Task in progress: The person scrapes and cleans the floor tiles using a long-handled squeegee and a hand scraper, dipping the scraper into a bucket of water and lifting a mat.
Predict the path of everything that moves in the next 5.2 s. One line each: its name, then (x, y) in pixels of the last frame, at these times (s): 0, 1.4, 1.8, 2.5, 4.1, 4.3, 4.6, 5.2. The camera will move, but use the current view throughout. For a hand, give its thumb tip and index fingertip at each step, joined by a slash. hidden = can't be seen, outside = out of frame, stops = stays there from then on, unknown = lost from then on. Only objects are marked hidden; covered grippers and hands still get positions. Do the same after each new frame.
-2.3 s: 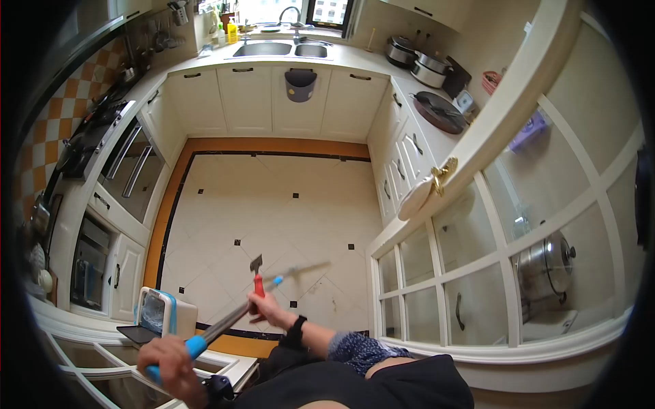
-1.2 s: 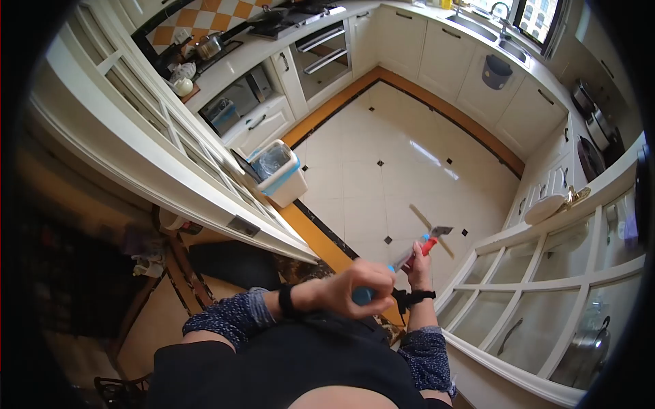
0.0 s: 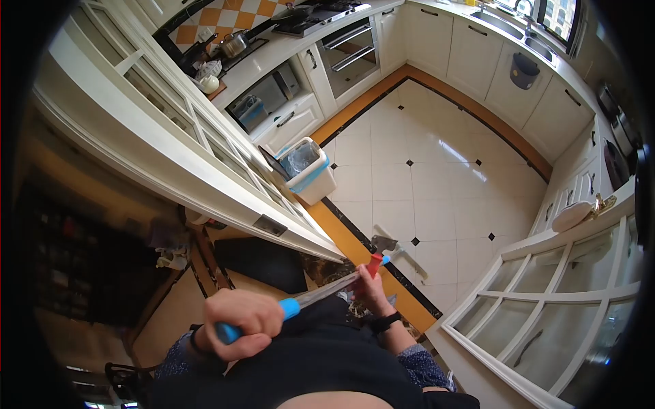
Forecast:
long-handled floor squeegee with blue grips: (336, 286) (347, 263) (396, 270) (380, 310) (415, 157) (403, 172) stops
red-handled hand scraper: (377, 259) (391, 250) (432, 247) (418, 295) (447, 203) (455, 228) (455, 225) (454, 218)
left hand: (270, 334)/(250, 338) (267, 285)/(258, 281) (352, 302)/(344, 303) (314, 362)/(304, 359) (390, 114)/(380, 123) (388, 107)/(385, 113) unknown
right hand: (362, 264)/(358, 268) (372, 246)/(374, 247) (412, 248)/(414, 246) (403, 289)/(403, 284) (441, 202)/(442, 206) (452, 230)/(456, 229) unknown

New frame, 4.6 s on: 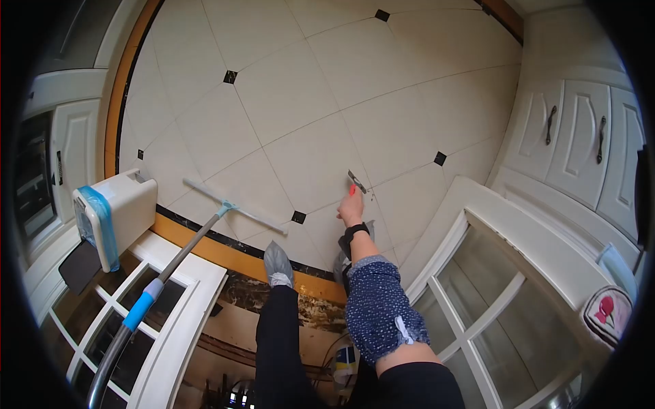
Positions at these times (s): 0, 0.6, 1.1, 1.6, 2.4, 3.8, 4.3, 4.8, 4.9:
long-handled floor squeegee with blue grips: (132, 329) (132, 309) hidden hidden hidden hidden hidden outside outside
red-handled hand scraper: (356, 203) (349, 194) outside outside outside outside outside outside outside

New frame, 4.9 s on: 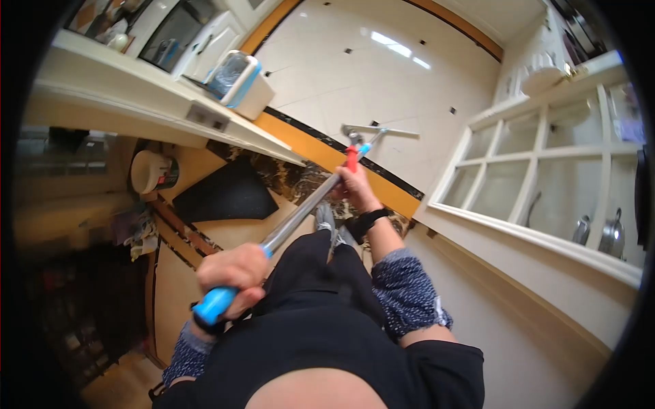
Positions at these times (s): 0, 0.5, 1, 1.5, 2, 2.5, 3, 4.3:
long-handled floor squeegee with blue grips: (315, 198) (338, 247) (315, 247) (230, 277) (252, 311) (233, 349) (243, 366) (223, 376)
red-handled hand scraper: (352, 153) (351, 199) (344, 207) (283, 239) (304, 272) (273, 306) (276, 327) (260, 360)
left hand: (262, 291)/(247, 287) (252, 388)/(232, 375) (213, 343)/(202, 327) (128, 321)/(128, 309) (174, 363)/(171, 350) (152, 392)/(147, 378) outside/(170, 396) (160, 388)/(157, 377)
right hand: (336, 166)/(341, 164) (337, 213)/(339, 211) (327, 213)/(330, 210) (267, 242)/(272, 240) (288, 271)/(292, 269) (258, 307)/(259, 304) (263, 328)/(265, 326) (246, 356)/(246, 353)

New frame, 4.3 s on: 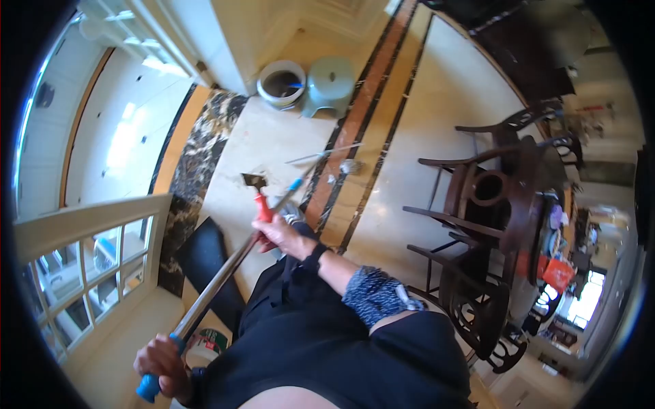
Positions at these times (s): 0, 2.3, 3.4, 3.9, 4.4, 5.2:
long-handled floor squeegee with blue grips: (242, 254) (473, 98) (296, 198) (360, 142) (398, 97) (243, 231)
red-handled hand scraper: (261, 199) (447, 103) (280, 225) (323, 192) (385, 134) (240, 245)
left hand: (169, 375)/(163, 366) (539, 19)/(531, 9) (453, 80)/(418, 75) (493, 59)/(466, 38) outside (339, 199)/(324, 165)
right hand: (253, 220)/(255, 222) (441, 89)/(438, 92) (284, 204)/(283, 205) (325, 169)/(324, 171) (379, 112)/(378, 116) (245, 226)/(242, 226)

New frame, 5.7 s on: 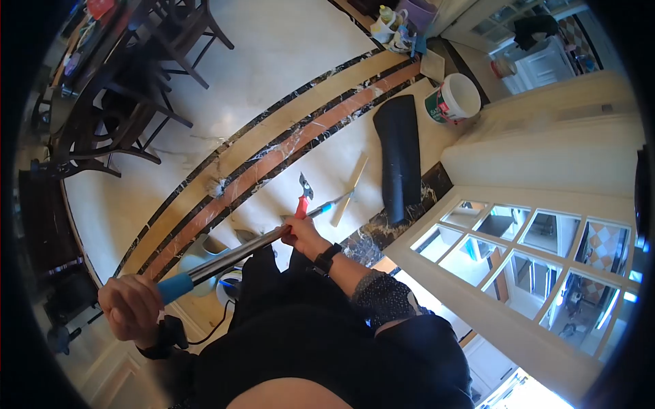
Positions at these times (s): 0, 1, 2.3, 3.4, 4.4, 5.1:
long-handled floor squeegee with blue grips: (264, 240) (200, 228) (167, 213) (126, 285) (86, 298) (64, 260)
red-handled hand scraper: (303, 202) (240, 183) (204, 155) (163, 230) (107, 260) (93, 234)
left hand: (117, 310)/(129, 315) (77, 332)/(94, 343) (118, 283)/(134, 291) (84, 340)/(98, 350) (76, 369)/(79, 370) unknown
right hand: (285, 218)/(288, 218) (224, 204)/(228, 201) (195, 174)/(198, 165) (164, 248)/(165, 244) (110, 273)/(111, 270) (93, 248)/(95, 247)

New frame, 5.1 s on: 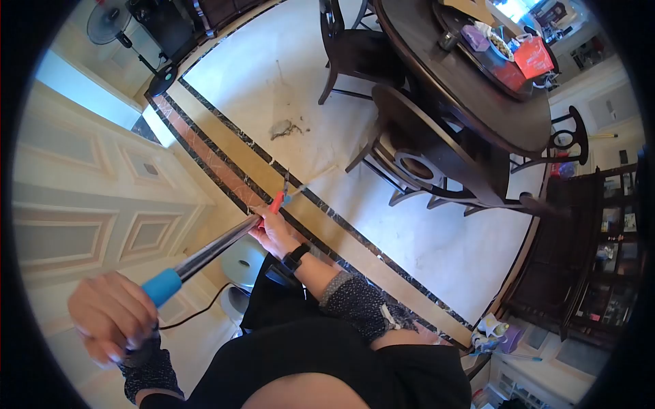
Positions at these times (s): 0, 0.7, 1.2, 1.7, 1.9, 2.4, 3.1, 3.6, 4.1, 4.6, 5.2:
long-handled floor squeegee with blue grips: (237, 233) (169, 114) (182, 110) (222, 85) (236, 84) (227, 159) (380, 371) (360, 400) (347, 405) outside outside
red-handled hand scraper: (278, 199) (215, 111) (246, 126) (260, 106) (265, 102) (261, 134) outside outside outside outside outside
left hand: (120, 351)/(116, 342) (78, 138)/(78, 142) (84, 73)/(82, 91) (118, 20)/(109, 49) (130, 23)/(119, 58) (178, 139)/(184, 124) (393, 361)/(384, 369) (342, 362)/(339, 369) (336, 372)/(332, 376) (325, 395)/(324, 397) (322, 398)/(321, 398)
right hand: (258, 206)/(259, 208) (202, 123)/(202, 126) (230, 136)/(229, 140) (249, 124)/(251, 127) (252, 117)/(253, 121) (252, 152)/(253, 159) (493, 408)/outside outside outside outside outside

